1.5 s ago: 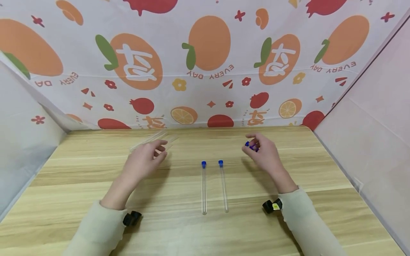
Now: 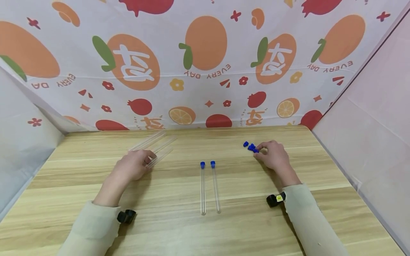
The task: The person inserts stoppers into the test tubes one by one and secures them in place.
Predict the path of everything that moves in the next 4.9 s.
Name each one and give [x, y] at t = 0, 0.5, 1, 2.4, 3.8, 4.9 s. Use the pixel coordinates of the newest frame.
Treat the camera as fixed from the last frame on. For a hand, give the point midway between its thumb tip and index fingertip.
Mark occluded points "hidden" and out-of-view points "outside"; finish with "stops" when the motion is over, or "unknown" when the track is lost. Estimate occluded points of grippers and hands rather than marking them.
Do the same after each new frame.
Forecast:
clear test tube: [156, 160] [157, 160] [170, 154] [195, 168] [202, 173] [203, 172]
blue stopper: [256, 151] [255, 150] [251, 146] [226, 152] [221, 149] [222, 146]
left hand: [141, 164] [144, 161] [155, 157] [179, 172] [192, 175] [196, 174]
right hand: [245, 152] [245, 151] [239, 147] [215, 154] [212, 147] [213, 147]

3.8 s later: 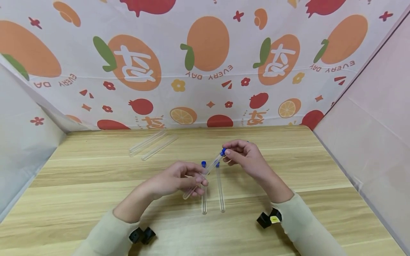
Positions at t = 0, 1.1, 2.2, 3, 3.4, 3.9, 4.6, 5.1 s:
clear test tube: [204, 176] [205, 175] [204, 177] [205, 175] [206, 175] [203, 184] [194, 175] [194, 176]
blue stopper: [224, 152] [225, 149] [222, 152] [223, 152] [225, 156] [219, 156] [208, 147] [205, 149]
left hand: [194, 178] [197, 177] [197, 177] [197, 175] [198, 178] [196, 183] [187, 167] [185, 168]
right hand: [214, 150] [215, 150] [213, 154] [215, 153] [216, 157] [211, 155] [197, 167] [193, 170]

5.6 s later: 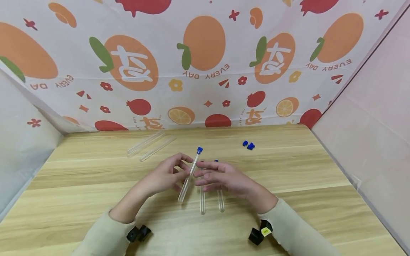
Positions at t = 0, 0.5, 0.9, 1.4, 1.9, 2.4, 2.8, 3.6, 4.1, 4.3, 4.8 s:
clear test tube: [190, 177] [189, 179] [190, 182] [190, 183] [190, 183] [191, 184] stops
blue stopper: [199, 150] [198, 153] [197, 154] [196, 155] [195, 157] [195, 158] [195, 160] stops
left hand: [180, 168] [179, 170] [179, 172] [179, 173] [178, 173] [179, 173] [180, 176] [178, 177] [176, 176] [174, 172] [163, 159]

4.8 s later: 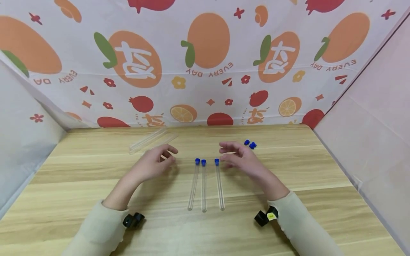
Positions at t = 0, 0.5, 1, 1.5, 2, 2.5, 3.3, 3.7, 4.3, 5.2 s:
clear test tube: [160, 145] [160, 145] [160, 145] [160, 145] [160, 145] [160, 147] [157, 151] [157, 153] [161, 158] [171, 151]
blue stopper: [252, 146] [252, 146] [252, 146] [252, 146] [252, 146] [252, 146] [251, 147] [251, 151] [251, 149] [244, 144]
left hand: [165, 157] [149, 146] [147, 145] [146, 147] [150, 150] [149, 153] [144, 158] [142, 163] [145, 160] [157, 160]
right hand: [210, 151] [227, 140] [235, 136] [238, 140] [239, 144] [238, 146] [239, 149] [239, 152] [239, 151] [231, 144]

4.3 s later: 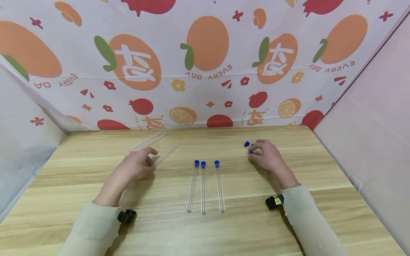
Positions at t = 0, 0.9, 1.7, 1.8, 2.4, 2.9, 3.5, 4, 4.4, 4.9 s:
clear test tube: [160, 160] [171, 154] [177, 154] [178, 154] [183, 158] [188, 169] [196, 173] [200, 182] [202, 181] [204, 182]
blue stopper: [250, 151] [243, 146] [237, 148] [236, 148] [234, 150] [233, 152] [230, 152] [227, 157] stops
left hand: [144, 163] [156, 163] [165, 162] [167, 163] [172, 166] [178, 173] [184, 177] [189, 187] [191, 187] [194, 186]
right hand: [239, 154] [230, 147] [225, 147] [224, 148] [224, 149] [220, 150] [218, 150] [215, 155] stops

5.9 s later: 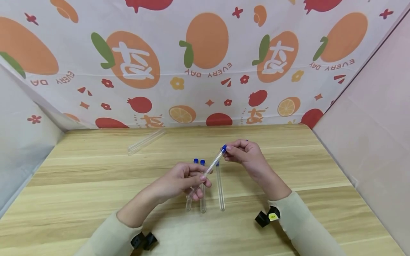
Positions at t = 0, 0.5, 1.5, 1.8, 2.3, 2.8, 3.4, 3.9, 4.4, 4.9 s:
clear test tube: [206, 174] [206, 176] [202, 175] [204, 170] [205, 172] [209, 183] [216, 174] [226, 172] [234, 174] [236, 179]
left hand: [198, 176] [199, 177] [196, 177] [196, 173] [198, 173] [202, 182] [208, 166] [215, 164] [223, 167] [226, 170]
right hand: [215, 149] [215, 150] [215, 157] [215, 152] [214, 149] [212, 152] [217, 155] [220, 155] [225, 159] [223, 164]

